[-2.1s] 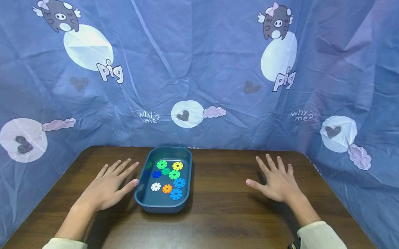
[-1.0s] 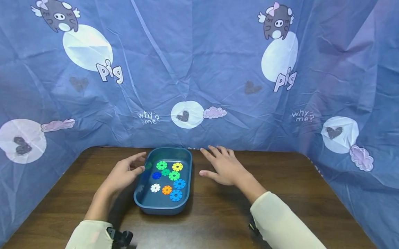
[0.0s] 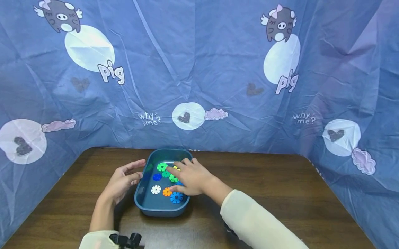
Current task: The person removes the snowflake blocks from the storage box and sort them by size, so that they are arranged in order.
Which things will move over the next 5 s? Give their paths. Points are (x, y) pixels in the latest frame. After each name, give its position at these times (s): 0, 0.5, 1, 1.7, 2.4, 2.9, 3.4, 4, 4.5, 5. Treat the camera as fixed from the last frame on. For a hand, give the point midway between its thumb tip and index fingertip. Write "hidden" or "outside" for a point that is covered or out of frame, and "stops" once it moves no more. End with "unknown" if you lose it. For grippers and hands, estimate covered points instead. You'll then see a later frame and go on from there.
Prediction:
light green snowflake block: (173, 178) (173, 178) (173, 178) (173, 178) (173, 179) (173, 173) (193, 155) (222, 157) (215, 163) (211, 165)
right hand: (168, 176) (167, 179) (169, 174) (172, 173) (172, 176) (174, 167) (192, 151) (221, 153) (216, 159) (213, 160)

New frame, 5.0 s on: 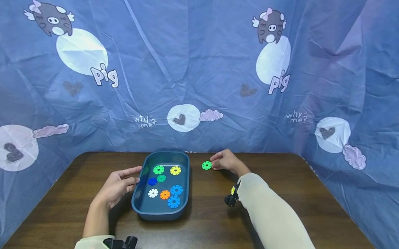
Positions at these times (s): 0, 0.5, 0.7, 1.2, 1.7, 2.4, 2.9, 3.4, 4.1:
blue snowflake block: (176, 190) (176, 190) (176, 190) (176, 190) (176, 190) (175, 191) (171, 190) (165, 186) (192, 158)
right hand: (209, 161) (207, 159) (204, 156) (182, 155) (169, 176) (173, 187) (170, 188) (165, 177) (192, 153)

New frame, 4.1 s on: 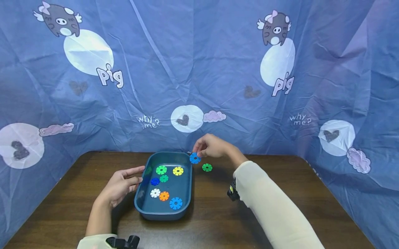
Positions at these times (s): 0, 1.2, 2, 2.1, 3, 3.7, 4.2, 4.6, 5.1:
blue snowflake block: (195, 158) (217, 167) stops
blue snowflake block: (176, 203) (176, 203) (176, 203) (176, 203) (176, 203) (176, 203) (175, 204) (174, 203) (171, 194)
right hand: (195, 154) (218, 162) (220, 160) (218, 157) (185, 158) (171, 192) (172, 199) (172, 199) (169, 188)

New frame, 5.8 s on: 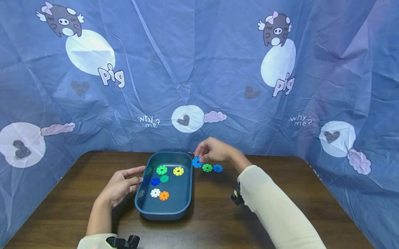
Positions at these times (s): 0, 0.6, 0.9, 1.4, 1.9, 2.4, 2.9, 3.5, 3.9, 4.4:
blue snowflake block: (198, 163) (228, 161) (230, 166) stops
yellow snowflake block: (178, 171) (178, 171) (178, 171) (178, 171) (178, 171) (178, 171) (178, 171) (178, 171) (173, 175) (166, 181)
right hand: (197, 158) (225, 157) (230, 162) (231, 162) (229, 160) (207, 153) (187, 153) (166, 174) (163, 177) (157, 182)

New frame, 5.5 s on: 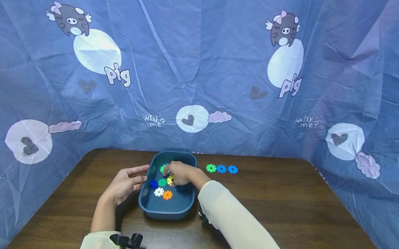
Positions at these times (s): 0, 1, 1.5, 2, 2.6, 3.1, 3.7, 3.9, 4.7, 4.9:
yellow snowflake block: (171, 181) (186, 162) (217, 152) (245, 156) (245, 168) stops
right hand: (167, 179) (184, 157) (215, 147) (242, 152) (244, 165) (244, 165) (227, 152) (216, 147) (182, 155) (177, 162)

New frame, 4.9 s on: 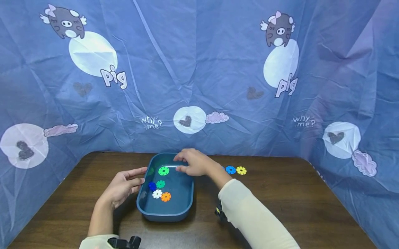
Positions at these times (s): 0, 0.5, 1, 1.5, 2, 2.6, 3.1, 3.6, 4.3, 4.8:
light green snowflake block: (163, 171) (163, 171) (163, 171) (165, 177) (165, 176) (164, 177) (165, 176) (169, 179) (181, 163) (212, 154)
right hand: (175, 163) (166, 176) (162, 180) (163, 183) (163, 173) (161, 174) (163, 175) (167, 173) (180, 156) (209, 148)

